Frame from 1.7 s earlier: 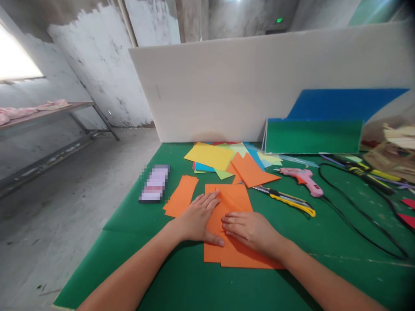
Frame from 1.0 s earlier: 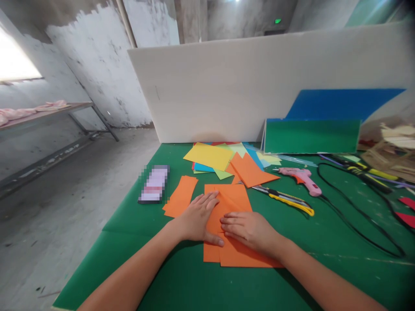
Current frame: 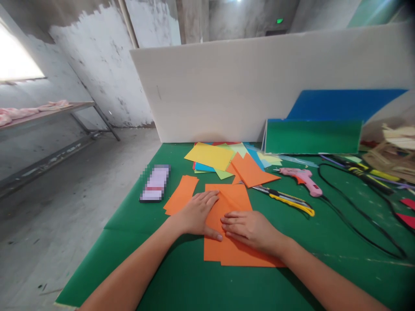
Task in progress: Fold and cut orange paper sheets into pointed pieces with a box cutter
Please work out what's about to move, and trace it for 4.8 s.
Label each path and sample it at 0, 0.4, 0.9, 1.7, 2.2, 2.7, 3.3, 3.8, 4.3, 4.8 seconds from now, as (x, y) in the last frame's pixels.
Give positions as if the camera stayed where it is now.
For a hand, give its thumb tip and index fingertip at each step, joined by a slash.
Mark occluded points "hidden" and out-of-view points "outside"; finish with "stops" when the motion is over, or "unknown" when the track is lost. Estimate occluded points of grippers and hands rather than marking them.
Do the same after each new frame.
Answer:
left hand: (225, 241)/(222, 197) (224, 239)/(222, 194) (224, 238)/(222, 196) (224, 238)/(221, 192) (226, 233)/(221, 192) (227, 235)/(220, 191) (227, 236)/(220, 196) (227, 234)/(220, 193) (228, 234)/(219, 196) (232, 199)/(227, 197)
right hand: (228, 233)/(221, 231) (228, 234)/(222, 232) (229, 234)/(222, 231) (230, 234)/(222, 232) (229, 233)/(223, 233) (230, 218)/(226, 222) (226, 204)/(218, 193) (226, 204)/(218, 193) (248, 218)/(237, 213) (248, 217)/(239, 213)

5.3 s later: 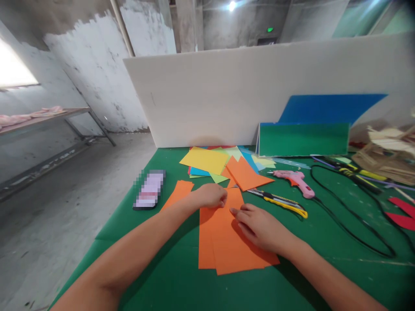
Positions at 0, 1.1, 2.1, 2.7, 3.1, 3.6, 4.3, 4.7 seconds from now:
orange paper sheet with pointed folds: (236, 232) (228, 177) (222, 222) (223, 223) (223, 212) stops
left hand: (219, 203)/(220, 205) (203, 164)/(203, 166) (217, 198)/(226, 196) (222, 216)/(227, 210) (223, 209)/(226, 214) (221, 214)/(226, 206) (219, 212)/(230, 217) (218, 212)/(233, 217)
right hand: (242, 223)/(231, 216) (248, 207)/(257, 190) (244, 235)/(229, 234) (246, 233)/(237, 238) (240, 217)/(244, 223) (236, 211)/(249, 217) (237, 211)/(248, 216) (238, 212)/(236, 201)

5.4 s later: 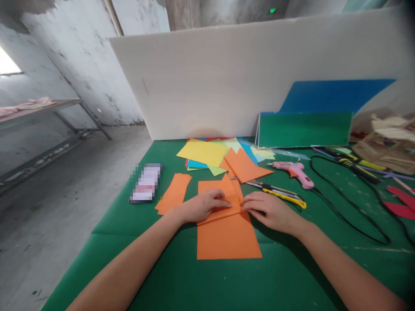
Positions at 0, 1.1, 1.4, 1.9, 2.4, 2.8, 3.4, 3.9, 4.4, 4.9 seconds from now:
right hand: (250, 209)/(242, 212) (248, 215)/(235, 214) (248, 213)/(235, 211) (248, 209)/(235, 208) (249, 211)/(237, 211) (247, 215)/(240, 214) (242, 219)/(235, 217) (228, 229)/(221, 225) (222, 230)/(213, 226) (213, 234)/(203, 229)

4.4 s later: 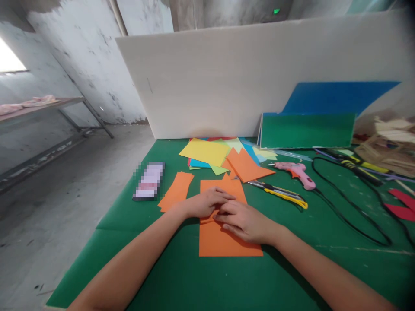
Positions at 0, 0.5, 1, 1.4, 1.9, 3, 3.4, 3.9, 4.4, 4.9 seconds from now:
yellow box cutter: (282, 194) (282, 194) (282, 194) (282, 194) (280, 192) (270, 201) (269, 201) (271, 203) (264, 207) (263, 208)
left hand: (223, 205)/(235, 210) (222, 207)/(236, 208) (222, 206)/(236, 207) (225, 203)/(237, 208) (235, 218)/(236, 208) (231, 219)/(229, 203) (220, 205)/(232, 204) (208, 209)/(231, 203) stops
right hand: (224, 227)/(215, 223) (216, 231)/(206, 226) (216, 231)/(204, 227) (246, 215)/(238, 219) (270, 193)/(263, 191) (263, 204)/(252, 199) (258, 203)/(248, 200) (261, 206)/(250, 201) (256, 208)/(244, 204) (254, 209)/(243, 206)

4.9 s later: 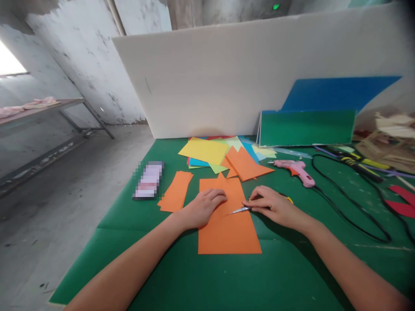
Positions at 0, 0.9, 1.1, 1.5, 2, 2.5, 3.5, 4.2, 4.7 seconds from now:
yellow box cutter: (261, 206) (259, 207) (255, 208) (251, 210) (248, 212) (244, 214) (259, 191) (261, 203) (251, 211)
left hand: (207, 209)/(229, 202) (212, 208)/(232, 205) (212, 208)/(232, 205) (212, 208)/(232, 205) (211, 207)/(231, 205) (212, 208)/(230, 205) (224, 228)/(226, 198) (220, 205)/(224, 202) (212, 201)/(222, 203)
right hand: (252, 207)/(241, 204) (255, 212)/(249, 213) (252, 214)/(246, 214) (248, 216)/(243, 217) (246, 218)/(241, 218) (244, 220)/(238, 221) (258, 193)/(254, 191) (252, 207)/(246, 208) (246, 215)/(241, 215)

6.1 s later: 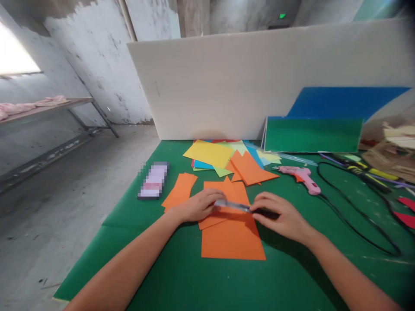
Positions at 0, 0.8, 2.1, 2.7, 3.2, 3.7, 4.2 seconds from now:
orange paper sheet with pointed folds: (225, 204) (226, 200) (230, 199) (241, 172) (242, 168) stops
yellow box cutter: (254, 210) (280, 207) (280, 207) (280, 207) (281, 202) (295, 198) (300, 202)
flat orange paper sheet: (230, 219) (230, 219) (230, 219) (230, 219) (231, 221) (231, 223) (234, 228)
orange paper strip: hidden (208, 219) (208, 222) (185, 199) (180, 196) stops
left hand: (221, 208)/(227, 203) (218, 209)/(222, 185) (225, 211)/(230, 193) (221, 198)/(216, 181) (225, 207)/(221, 185) (226, 212)/(224, 189) (225, 208)/(229, 193)
right hand: (255, 215)/(251, 213) (240, 220)/(234, 195) (236, 218)/(234, 198) (254, 193)/(251, 181) (270, 199)/(262, 194) (284, 196)/(273, 191) (259, 195)/(255, 183)

